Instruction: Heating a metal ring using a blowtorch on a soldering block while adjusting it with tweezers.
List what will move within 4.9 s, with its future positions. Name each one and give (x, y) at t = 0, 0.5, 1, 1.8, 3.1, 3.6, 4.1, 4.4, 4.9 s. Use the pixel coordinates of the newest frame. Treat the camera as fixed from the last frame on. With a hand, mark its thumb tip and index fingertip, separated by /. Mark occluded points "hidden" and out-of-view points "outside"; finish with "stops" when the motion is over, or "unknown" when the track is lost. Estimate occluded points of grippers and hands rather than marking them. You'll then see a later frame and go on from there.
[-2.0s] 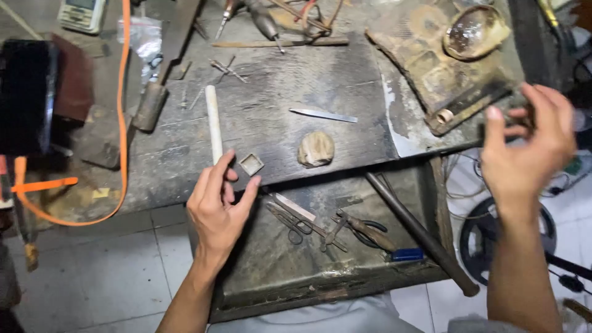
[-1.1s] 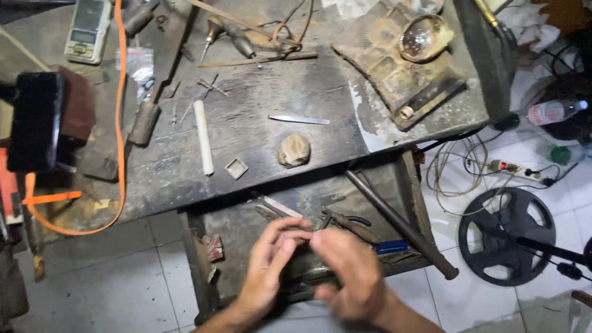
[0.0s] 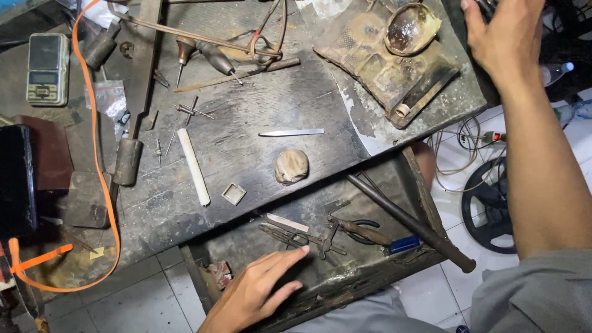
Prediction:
brass blowtorch: (487, 7) (586, 89) (546, 175) (469, 153) (484, 151) (494, 152) (484, 151) (477, 152) (470, 151)
blue lighter: (403, 244) (403, 244) hidden hidden (478, 85) (470, 82) (450, 103) (426, 177) (397, 198)
left hand: (300, 285)/(306, 249) (298, 283)/(302, 248) (502, 241)/(497, 176) (466, 204)/(470, 219) (476, 223)/(477, 197) (479, 226)/(478, 203) (476, 224)/(474, 201) (472, 218)/(473, 200) (476, 221)/(464, 199)
right hand: outside (572, 111)/(567, 108) (493, 227)/(511, 198) (386, 277)/(381, 265) (469, 91)/(477, 116) (453, 79)/(453, 85) (428, 102)/(443, 103) (414, 189)/(412, 169) (504, 203)/(475, 183)

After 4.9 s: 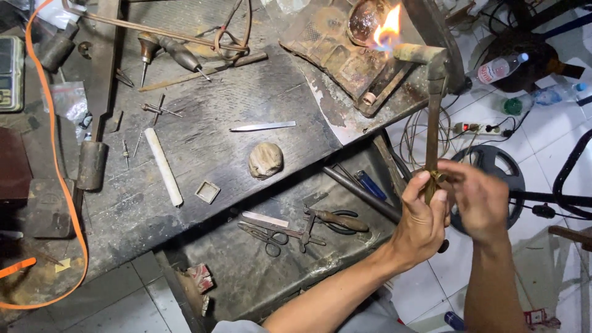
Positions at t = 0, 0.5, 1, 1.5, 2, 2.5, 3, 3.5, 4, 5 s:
brass blowtorch: (432, 132) (519, 109) (496, 120) (489, 124) (451, 126) (419, 126) (416, 129) (414, 131) (409, 132) (408, 131)
worn soldering block: (343, 56) (343, 56) (343, 56) (348, 53) (335, 26) (332, 26) stops
left hand: (444, 200)/(431, 180) (451, 211)/(449, 172) (297, 82)/outside (295, 62)/outside (278, 34)/outside unknown
right hand: (468, 181)/(442, 166) (482, 165)/(486, 155) (493, 174)/(504, 172) (490, 176)/(499, 171) (465, 171)/(472, 164) (439, 172)/(445, 163) (434, 170)/(440, 163) (430, 174)/(438, 167) (423, 174)/(430, 168) (425, 175)/(432, 168)

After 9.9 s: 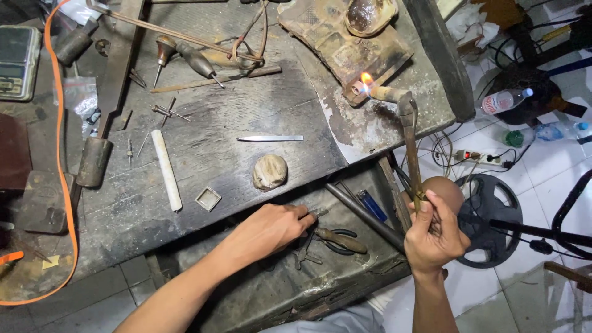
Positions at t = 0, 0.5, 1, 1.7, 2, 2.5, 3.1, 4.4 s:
left hand: (299, 223)/(300, 222) (300, 227)/(302, 222) (302, 235)/(300, 224) (300, 233)/(302, 223) (300, 230)/(301, 223) (322, 244)/(340, 238) (328, 261)/(343, 258) (315, 238)/(318, 241)

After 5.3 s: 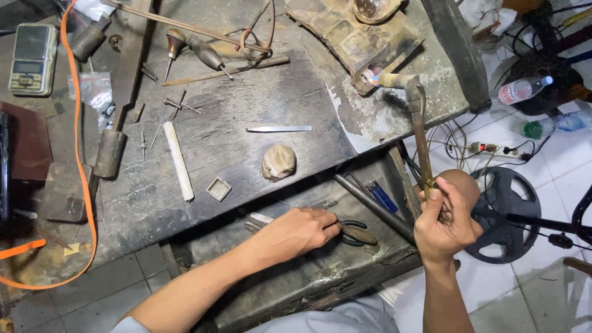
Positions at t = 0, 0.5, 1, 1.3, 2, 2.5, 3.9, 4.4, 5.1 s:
left hand: (326, 229)/(327, 231) (326, 229)/(326, 232) (321, 224)/(324, 227) (321, 225)/(323, 228) (336, 237)/(323, 237) (333, 232)/(323, 236) (339, 239)/(313, 236) (334, 237)/(318, 236) (333, 236)/(320, 235)

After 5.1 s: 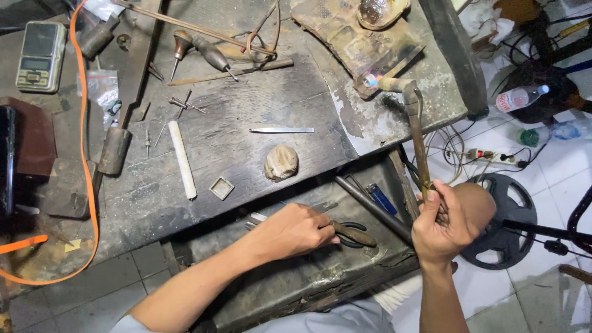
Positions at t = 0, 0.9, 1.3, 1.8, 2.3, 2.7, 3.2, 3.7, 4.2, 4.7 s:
left hand: (334, 237)/(321, 236) (330, 236)/(320, 237) (330, 235)/(321, 236) (327, 234)/(319, 234) (324, 233)/(321, 233) (323, 234)/(322, 234) (325, 233)/(318, 232) (344, 262)/(315, 237) (343, 256)/(319, 236) (338, 254)/(324, 233)

